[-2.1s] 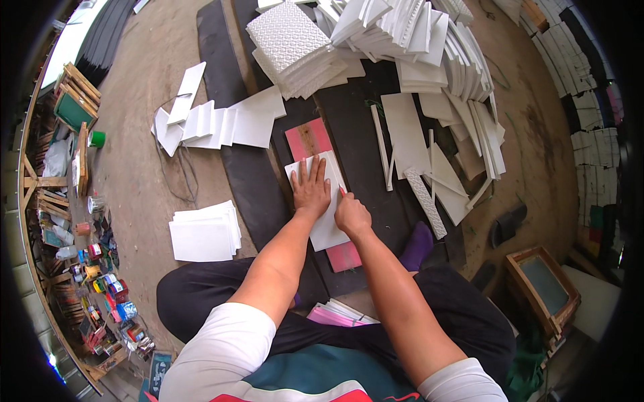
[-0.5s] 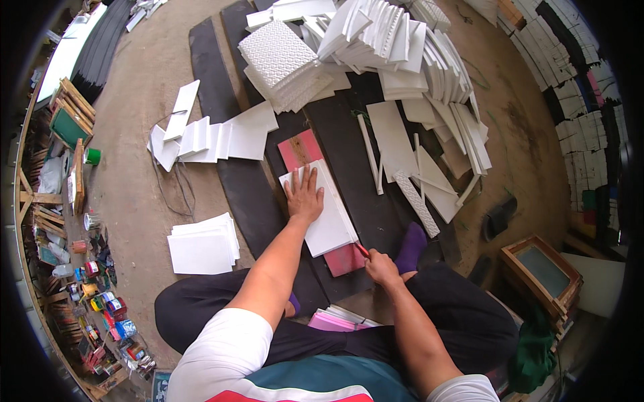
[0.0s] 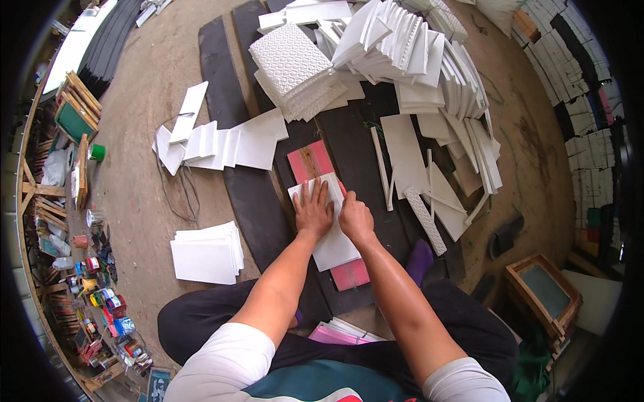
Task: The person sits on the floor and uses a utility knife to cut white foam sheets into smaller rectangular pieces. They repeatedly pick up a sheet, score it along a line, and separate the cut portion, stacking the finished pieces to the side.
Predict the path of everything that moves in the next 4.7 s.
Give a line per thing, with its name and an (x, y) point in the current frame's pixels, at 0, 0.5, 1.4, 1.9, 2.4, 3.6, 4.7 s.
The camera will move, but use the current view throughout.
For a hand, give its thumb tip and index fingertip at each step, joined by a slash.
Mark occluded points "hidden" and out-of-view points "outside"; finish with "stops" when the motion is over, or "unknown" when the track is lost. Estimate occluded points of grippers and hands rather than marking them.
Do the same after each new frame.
red utility knife: (343, 189) (334, 183) (350, 214) (360, 212) (364, 244) (342, 190) (348, 189)
white rectangular template sheet: (326, 223) (323, 224) (323, 224) (323, 223) (327, 221) (301, 218) (301, 220)
long white foam strip: hidden hidden (375, 202) (389, 173) stops
left hand: (331, 203)/(323, 182) (329, 206)/(324, 183) (328, 203)/(321, 182) (327, 204)/(322, 182) (329, 202)/(310, 174) (284, 215)/(258, 226) (329, 207)/(324, 188)
right hand: (346, 206)/(351, 203) (335, 199)/(341, 193) (352, 223)/(356, 223) (349, 219)/(357, 220) (348, 250)/(364, 253) (335, 197)/(343, 195) (343, 197)/(349, 195)

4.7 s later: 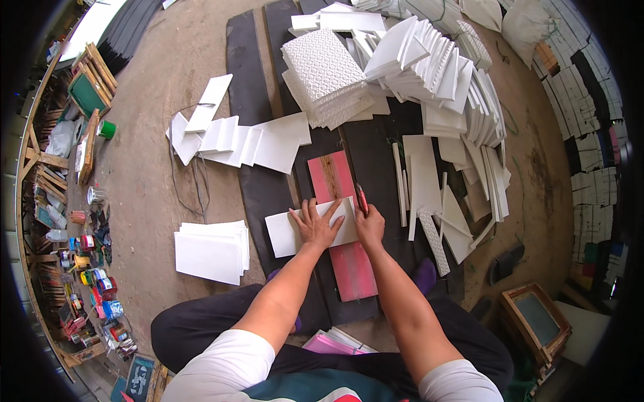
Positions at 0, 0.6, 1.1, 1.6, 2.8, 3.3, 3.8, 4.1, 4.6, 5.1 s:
red utility knife: (362, 201) (354, 206) (351, 201) (350, 202) (363, 249) (354, 204) (350, 200) (353, 210) (361, 240) (371, 248)
right hand: (357, 209)/(362, 207) (354, 220)/(359, 219) (348, 214)/(356, 211) (347, 215)/(357, 214) (365, 263)/(370, 262) (352, 219)/(360, 215) (344, 216)/(358, 211) (351, 221)/(360, 221) (362, 252)/(366, 249) (369, 260)/(374, 257)

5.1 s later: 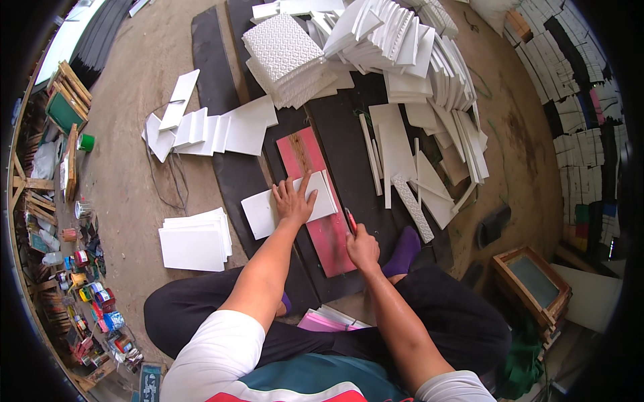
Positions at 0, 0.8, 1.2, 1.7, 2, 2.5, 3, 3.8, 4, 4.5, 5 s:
red utility knife: (351, 221) (347, 187) (378, 182) (343, 195) (339, 197) (382, 176) (371, 165) (235, 204) (227, 210) (249, 191) (329, 85)
white rectangular template sheet: (288, 204) (287, 205) (288, 206) (287, 208) (286, 221) (293, 231) stops
white foam sheet: hidden hidden hidden (282, 186) (282, 194) (316, 168) (294, 184) (203, 240) (199, 239) (192, 244) (191, 246)
short white foam strip: (330, 191) (335, 188) (356, 179) (406, 149) stops
left hand: (315, 192)/(306, 171) (315, 194)/(299, 177) (315, 194)/(300, 177) (314, 229)/(302, 182) (312, 241)/(307, 199) (290, 198)/(271, 182) (257, 199)/(256, 177) (195, 264)/(204, 264) (200, 252)/(206, 262) (210, 220)/(190, 226) (279, 104)/(267, 102)
right hand: (350, 233)/(355, 230) (340, 198)/(341, 194) (365, 187)/(365, 183) (336, 199)/(337, 208) (328, 205)/(333, 211) (367, 176)/(366, 181) (355, 170)/(365, 154) (233, 217)/(235, 216) (225, 221)/(229, 219) (248, 197)/(255, 196) (313, 87)/(330, 82)

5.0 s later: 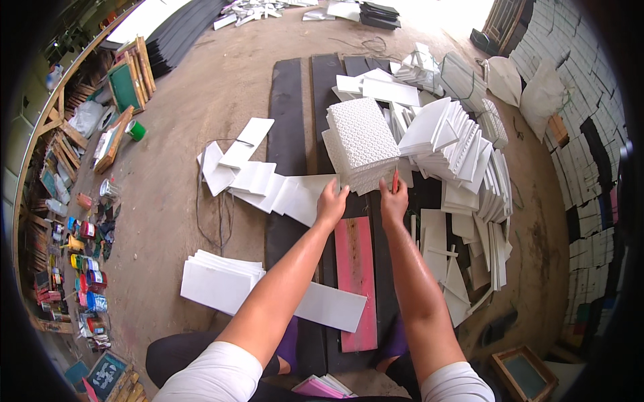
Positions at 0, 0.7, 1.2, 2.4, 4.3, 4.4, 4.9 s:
red utility knife: (394, 182) (389, 182) (346, 293) (380, 290) (351, 325) (350, 324) (372, 299)
white rectangular template sheet: (325, 306) (325, 306) (320, 306) (355, 281) (346, 290) (345, 290) (341, 299)
white foam sheet: hidden (353, 161) (304, 247) (382, 255) (368, 273) (367, 272) (364, 278)
left hand: (348, 188)/(334, 180) (347, 185)/(344, 184) (294, 256)/(294, 247) (327, 267)/(338, 262) (330, 271)/(334, 273) (332, 272)/(335, 273) (329, 288)/(329, 286)
right hand: (381, 181)/(395, 178) (377, 185)/(388, 180) (340, 305)/(355, 286) (375, 294)/(385, 282) (348, 330)/(353, 314) (349, 328)/(353, 313) (363, 305)/(378, 294)

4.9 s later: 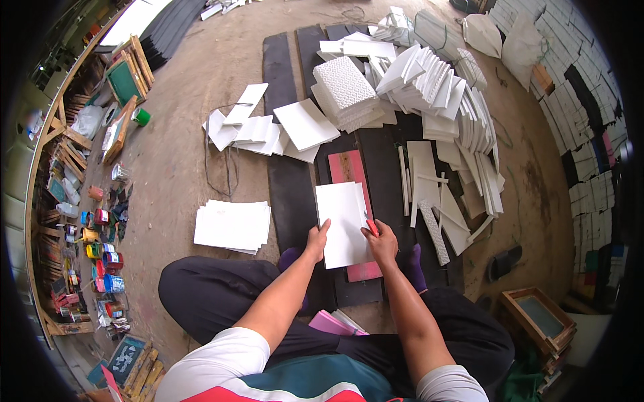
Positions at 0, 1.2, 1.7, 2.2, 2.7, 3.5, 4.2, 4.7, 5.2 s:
red utility knife: (371, 226) (361, 231) (359, 222) (363, 218) (363, 223) (365, 221) (364, 233) (368, 239) (375, 242)
left hand: (330, 218)/(330, 221) (330, 226)/(330, 229) (332, 216)/(318, 218) (341, 222)/(319, 217) (341, 221)/(319, 219) (343, 222)/(324, 220) (344, 220)/(343, 198) (359, 213)/(357, 194) (362, 239)/(353, 199)
right hand: (362, 231)/(376, 221) (352, 238)/(367, 231) (352, 228)/(367, 221) (357, 226)/(372, 219) (355, 227)/(370, 223) (358, 226)/(372, 222) (360, 237)/(367, 231) (361, 242)/(369, 235) (365, 244)/(371, 239)

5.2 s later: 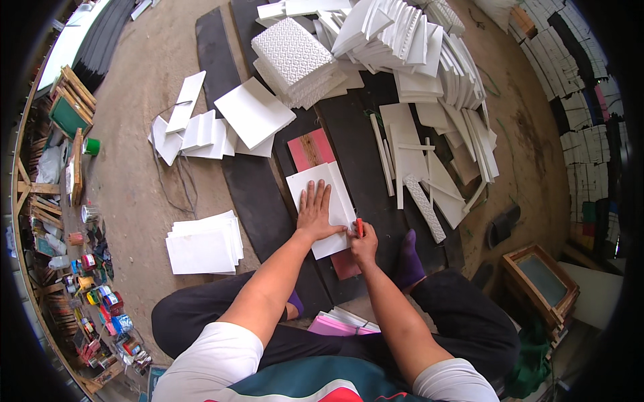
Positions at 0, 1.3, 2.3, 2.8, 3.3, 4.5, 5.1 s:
red utility knife: (359, 227) (333, 174) (332, 178) (342, 204) (355, 240) (340, 180) (330, 173)
white foam sheet: (342, 196) (336, 170) (334, 171) (337, 188) (344, 201) (334, 174) (334, 168)
left hand: (344, 228)/(326, 185) (332, 234)/(324, 177) stops
right hand: (349, 232)/(355, 224) (336, 188)/(341, 184) (332, 187)/(340, 187) (342, 219)/(351, 214) (357, 251)/(362, 250) (343, 196)/(347, 193) (331, 183)/(338, 183)

